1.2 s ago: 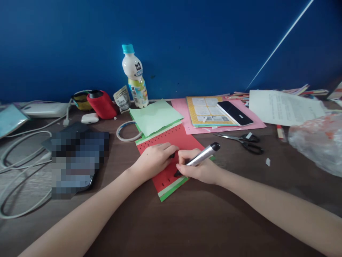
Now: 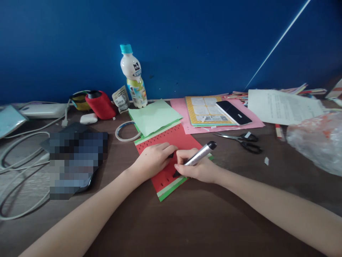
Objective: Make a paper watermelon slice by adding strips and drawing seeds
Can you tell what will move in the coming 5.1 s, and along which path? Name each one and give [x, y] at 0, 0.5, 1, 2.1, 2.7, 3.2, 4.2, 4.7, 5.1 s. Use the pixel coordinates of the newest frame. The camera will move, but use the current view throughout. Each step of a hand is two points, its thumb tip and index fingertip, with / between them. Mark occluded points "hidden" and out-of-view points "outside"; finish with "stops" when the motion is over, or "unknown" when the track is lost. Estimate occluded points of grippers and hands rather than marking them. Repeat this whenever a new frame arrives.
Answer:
red paper with green strips: [169, 160] [164, 160] [164, 159] [164, 159] [162, 160] [162, 160] [159, 162] stops
silver and black marker: [196, 158] [203, 154] [197, 159] [197, 158] [198, 156] [198, 157] [200, 155] [203, 152] [200, 153]
black marker cap: [170, 156] [164, 160] [165, 159] [165, 160] [163, 161] stops
left hand: [169, 157]/[175, 153] [169, 162]/[172, 159] [166, 160]/[173, 154] [169, 161]/[168, 161] [166, 160]/[172, 158] stops
right hand: [176, 169]/[186, 170] [179, 163]/[189, 167] [176, 170]/[187, 171] [176, 170]/[186, 171] [178, 167]/[188, 169] [178, 167]/[188, 169] [179, 166]/[189, 169] [182, 162]/[192, 165] [181, 165]/[192, 166]

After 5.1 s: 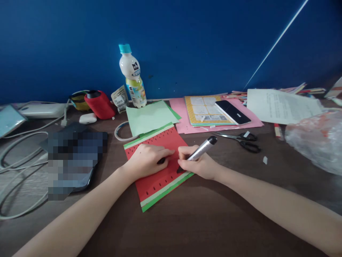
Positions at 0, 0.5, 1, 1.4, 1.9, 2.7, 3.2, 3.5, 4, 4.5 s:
silver and black marker: [198, 153] [198, 152] [199, 150] [208, 149] [200, 151] [199, 152] [199, 152] [200, 148] stops
right hand: [180, 164]/[190, 165] [179, 164]/[190, 166] [177, 159]/[187, 163] [177, 161]/[180, 161] [179, 164]/[188, 165] [178, 165]/[188, 165] [177, 165]/[188, 165] [178, 161]/[188, 163] [182, 159]/[191, 160] [182, 161]/[190, 160]

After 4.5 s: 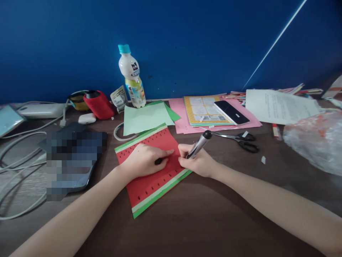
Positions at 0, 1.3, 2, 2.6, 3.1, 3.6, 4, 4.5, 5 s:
silver and black marker: [197, 147] [196, 143] [206, 134] [198, 139] [198, 140] [209, 134] [199, 137] stops
left hand: [163, 159]/[171, 154] [164, 159]/[172, 153] [164, 160]/[173, 151] [162, 159]/[173, 149] stops
right hand: [181, 161]/[189, 160] [183, 156]/[193, 156] [187, 147]/[196, 150] [185, 151]/[193, 152] [185, 151]/[193, 152] [185, 143]/[193, 147] [182, 148]/[193, 149] stops

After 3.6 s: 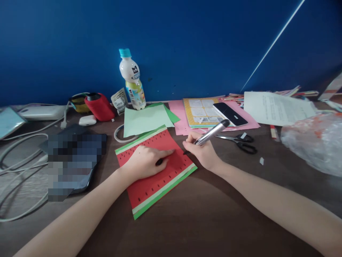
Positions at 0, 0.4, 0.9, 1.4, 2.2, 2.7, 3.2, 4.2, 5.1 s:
red paper with green strips: [153, 165] [155, 165] [155, 165] [155, 165] [158, 164] [158, 164] [158, 162] [162, 162] [167, 162]
silver and black marker: [208, 136] [199, 139] [196, 140] [197, 139] [195, 141] [195, 141] [198, 134] [195, 142] [202, 138]
right hand: [185, 144]/[193, 148] [181, 149]/[192, 150] [181, 151]/[191, 152] [180, 150]/[191, 151] [178, 153]/[188, 154] [178, 154]/[189, 153] [178, 146]/[190, 148] [178, 155]/[189, 155] [180, 151]/[194, 153]

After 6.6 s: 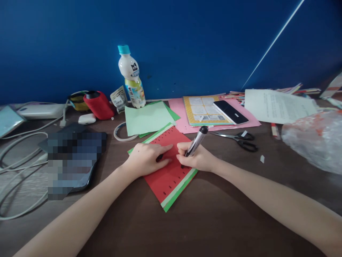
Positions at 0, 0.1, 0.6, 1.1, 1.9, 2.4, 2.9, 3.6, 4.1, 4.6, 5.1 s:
silver and black marker: [195, 144] [197, 142] [193, 147] [193, 147] [193, 149] [191, 151] [192, 151] [190, 153] [190, 153] [194, 149] [188, 160]
right hand: [179, 158]/[190, 158] [179, 155]/[191, 156] [176, 161]/[187, 161] [176, 162]/[188, 162] [174, 163]/[187, 163] [174, 165]/[186, 164] [174, 165]/[186, 164] [172, 168]/[185, 167] [173, 169]/[184, 167] [171, 165]/[185, 164] [170, 177]/[182, 175]

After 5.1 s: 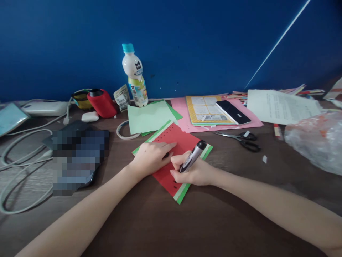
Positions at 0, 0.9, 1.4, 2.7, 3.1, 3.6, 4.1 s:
red paper with green strips: [173, 156] [173, 156] [174, 156] [175, 164] [176, 165] [177, 165] [179, 162]
silver and black marker: [191, 158] [197, 167] [191, 166] [215, 123] [213, 123] [217, 120] [196, 161]
black marker cap: [166, 155] [166, 155] [167, 155] [157, 145] [145, 138] [154, 154] [156, 155]
left hand: [171, 154]/[174, 146] [170, 153]/[174, 146] [170, 152]/[174, 146] [164, 145]/[169, 141] [154, 141]/[155, 143] [160, 166]/[153, 162] [163, 167]/[155, 162]
right hand: [173, 175]/[185, 173] [173, 181]/[178, 173] [171, 186]/[181, 182] [201, 122]/[210, 127] [198, 119]/[194, 126] [192, 123]/[197, 128] [172, 181]/[185, 178]

